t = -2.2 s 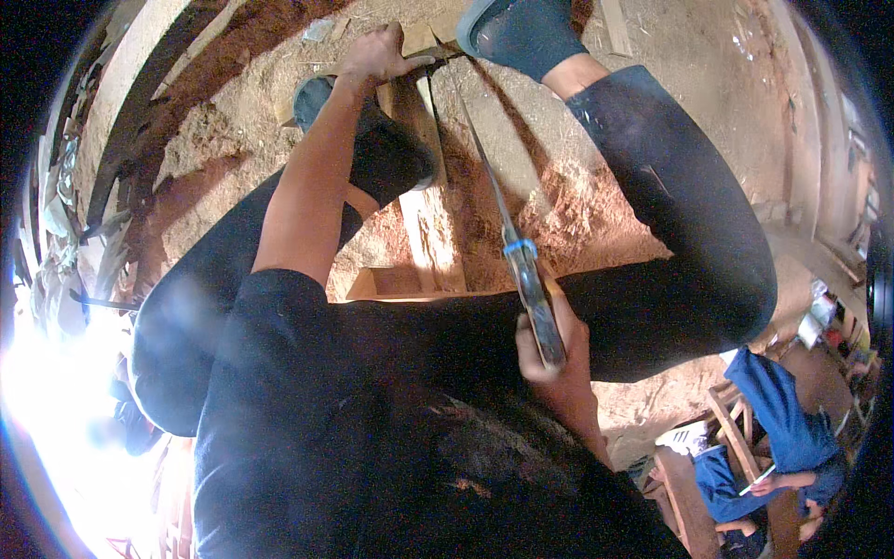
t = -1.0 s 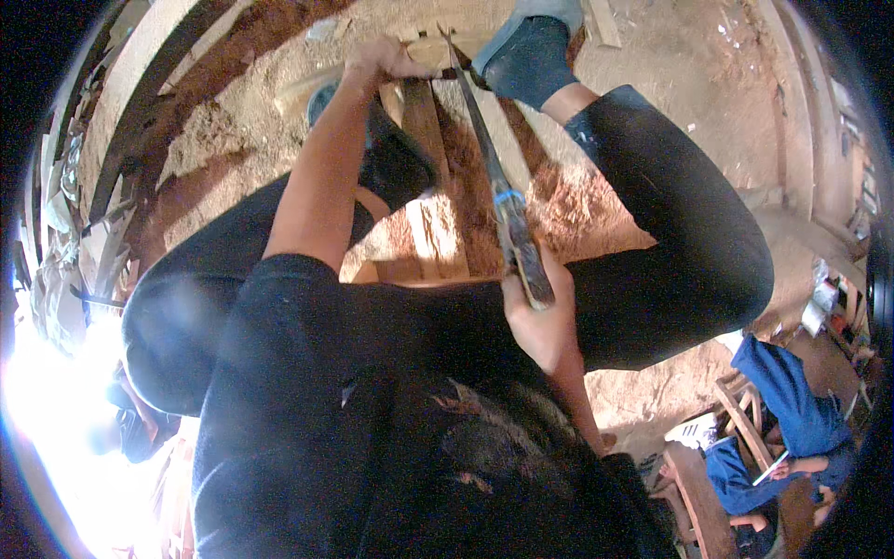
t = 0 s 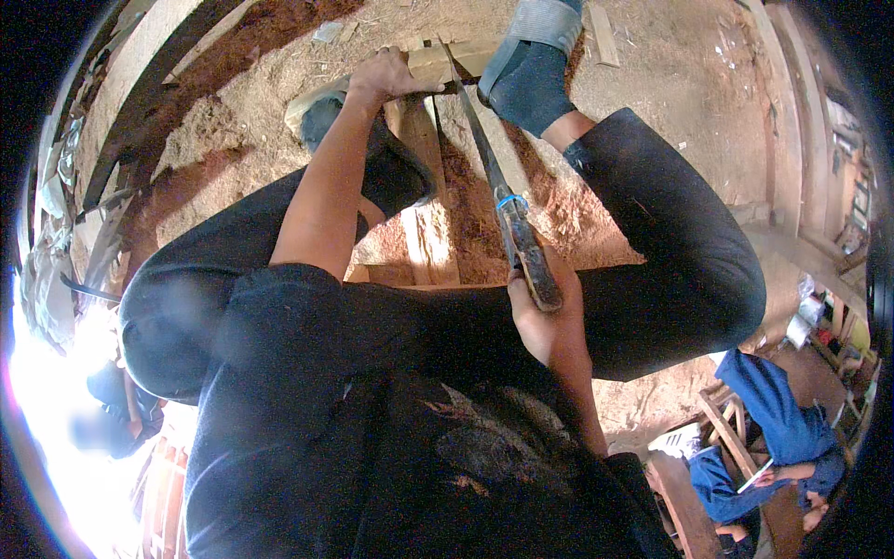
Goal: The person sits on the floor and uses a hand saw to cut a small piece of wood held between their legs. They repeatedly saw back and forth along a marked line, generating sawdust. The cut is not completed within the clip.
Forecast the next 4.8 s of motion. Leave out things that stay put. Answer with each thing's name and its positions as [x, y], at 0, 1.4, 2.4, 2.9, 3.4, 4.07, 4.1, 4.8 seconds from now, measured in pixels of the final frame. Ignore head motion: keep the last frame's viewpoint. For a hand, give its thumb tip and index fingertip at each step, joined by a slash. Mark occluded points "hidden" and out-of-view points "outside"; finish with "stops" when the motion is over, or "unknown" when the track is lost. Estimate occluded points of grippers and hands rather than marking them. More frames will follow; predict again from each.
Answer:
hand saw with blue-banded handle: [503, 190] [491, 212] [419, 78] [450, 134] [422, 73] [426, 82] stops
curved piece of pale wood: [426, 66] [411, 73] [393, 64] [396, 67] [396, 65] [398, 68] [397, 68] [393, 62]
left hand: [438, 91]/[395, 59] [406, 105]/[382, 66] [405, 89]/[367, 58] [402, 89]/[366, 58] [405, 89]/[371, 57] [401, 89]/[372, 60] [401, 90]/[372, 60] [402, 89]/[363, 56]
right hand: [518, 279]/[521, 254] [498, 276]/[502, 228] [458, 158]/[451, 120] [460, 165]/[465, 134] [460, 162]/[457, 129] stops

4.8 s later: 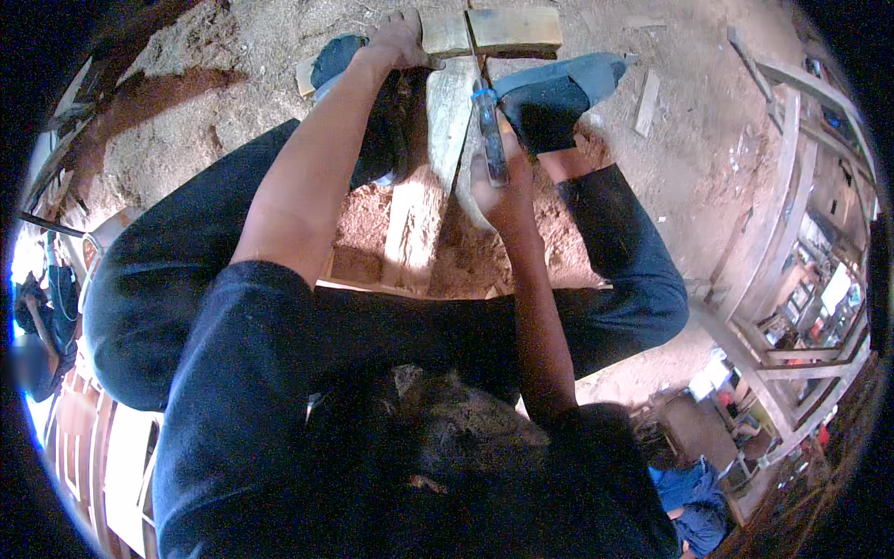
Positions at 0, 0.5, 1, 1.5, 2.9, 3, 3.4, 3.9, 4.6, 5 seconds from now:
hand saw with blue-banded handle: [482, 87] [479, 158] [477, 156] [497, 188] [495, 109] [505, 168] [503, 179] [494, 134] [496, 156] [497, 147]
curved piece of pale wood: [439, 36] [433, 37] [426, 26] [437, 19] [443, 24] [444, 25] [450, 42] stops
left hand: [435, 69]/[409, 16] [427, 71]/[402, 18] [423, 62]/[397, 15] [452, 54]/[409, 8] [426, 5]/[415, 16] [425, 6]/[415, 16] [431, 16]/[423, 20] [437, 19]/[427, 22] stops
right hand: [481, 189]/[495, 151] [474, 208]/[495, 162] [471, 241]/[490, 192] [504, 269]/[520, 226] [506, 216]/[519, 182] [509, 232]/[523, 197] [502, 222]/[518, 185] [493, 204]/[503, 169] [493, 204]/[504, 168] [489, 189]/[501, 157]

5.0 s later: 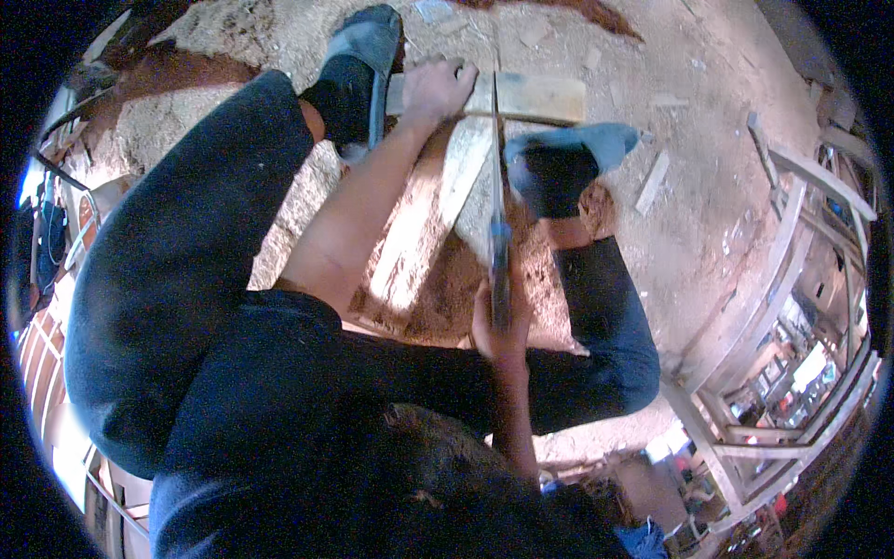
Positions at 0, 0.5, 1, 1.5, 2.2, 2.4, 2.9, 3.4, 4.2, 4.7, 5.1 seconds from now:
hand saw with blue-banded handle: [499, 212] [497, 133] [489, 186] [489, 263] [481, 295] [485, 257] [491, 301] [482, 266] [492, 273] [469, 318] [458, 313]
curved piece of pale wood: [482, 94] [483, 87] [481, 90] [480, 87] [466, 80] [468, 82] [470, 79] [475, 86] [473, 88] [475, 96] hidden
left hand: [473, 64]/[459, 65] [470, 65]/[460, 65] [468, 64]/[456, 63] [470, 61]/[456, 61] [459, 62]/[445, 56] [463, 82]/[450, 55] [472, 113]/[453, 52] [468, 122]/[463, 62] [467, 123]/[467, 73] [461, 130]/[462, 83] unknown
right hand: [483, 253]/[501, 222] [477, 235]/[494, 201] [474, 250]/[497, 219] [479, 317]/[504, 276] [471, 352]/[501, 308] [468, 351]/[498, 310] [482, 359]/[503, 321] [465, 361]/[491, 325] [472, 366]/[497, 325] [456, 383]/[479, 342] [437, 378]/[466, 338]

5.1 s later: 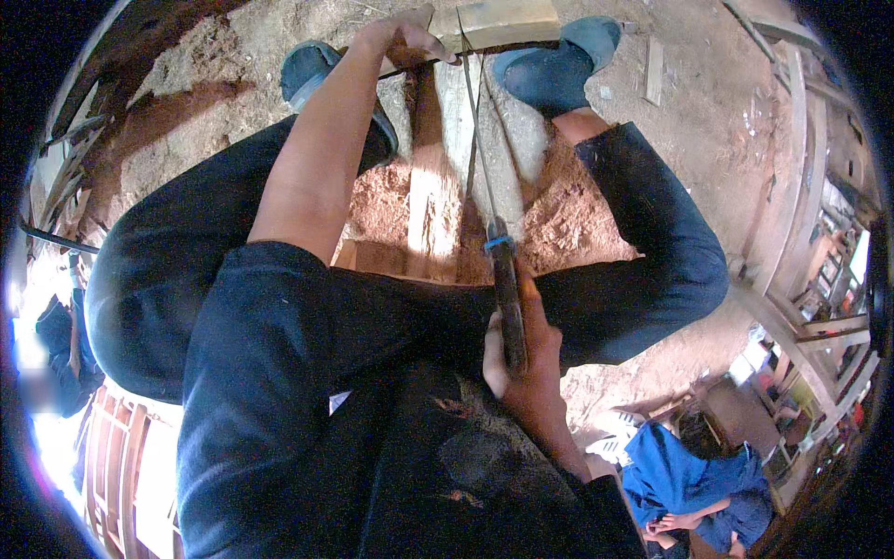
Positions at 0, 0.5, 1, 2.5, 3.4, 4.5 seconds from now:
hand saw with blue-banded handle: [494, 221] [457, 153] [440, 154] [497, 155] [500, 177] [506, 191]
right hand: [492, 299]/[512, 245] [434, 256]/[487, 194] [410, 274]/[444, 220] [501, 272]/[527, 212] [499, 276]/[518, 225] [506, 269]/[528, 224]

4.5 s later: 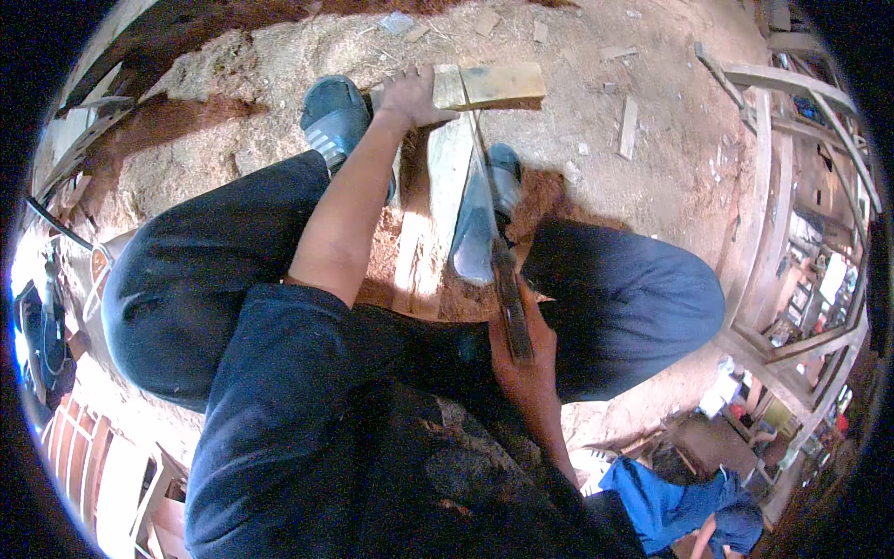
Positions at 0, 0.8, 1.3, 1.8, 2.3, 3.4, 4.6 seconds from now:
hand saw with blue-banded handle: [497, 235] [491, 206] [504, 235] [508, 224] [500, 197] stops
right hand: [495, 302]/[515, 264] [496, 301]/[510, 261] [505, 302]/[519, 261] [515, 300]/[528, 258] [508, 292]/[522, 243] [510, 286]/[525, 240] [497, 282]/[517, 230]

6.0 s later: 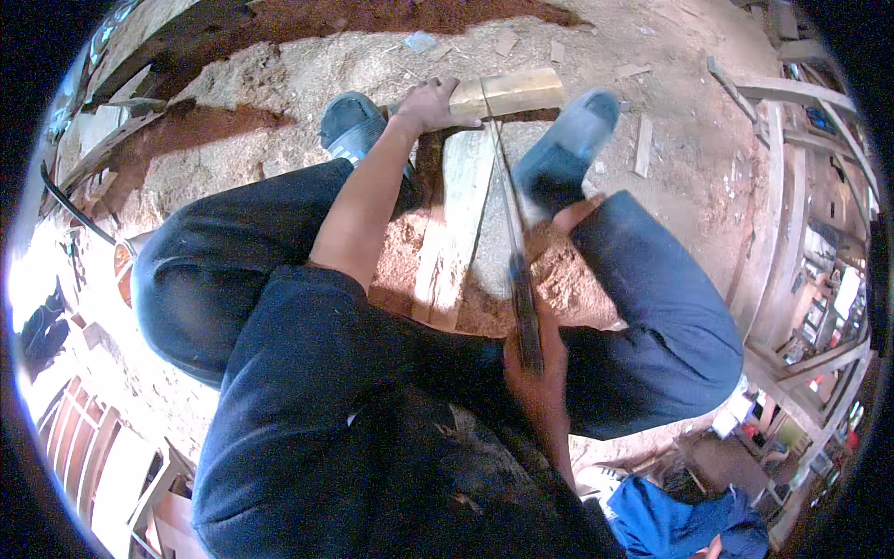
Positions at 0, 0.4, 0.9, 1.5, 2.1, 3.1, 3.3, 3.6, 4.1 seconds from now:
hand saw with blue-banded handle: [515, 252] [517, 255] [511, 214] [513, 268] [514, 255] [510, 219] [515, 236] [512, 255] [480, 270]
left hand: [481, 128]/[453, 81] [480, 126]/[454, 78] [480, 123]/[452, 77] [478, 123]/[450, 75] [408, 59]/[427, 34] [404, 117]/[395, 96] [407, 118]/[397, 91] [406, 117]/[395, 99] [404, 118]/[393, 99]
right hand: [518, 326]/[536, 283] [518, 317]/[531, 275] [511, 307]/[530, 271] [504, 327]/[526, 287] [504, 316]/[534, 267] [490, 308]/[503, 308] [493, 307]/[506, 303] [482, 319]/[494, 320] [475, 370]/[490, 367]

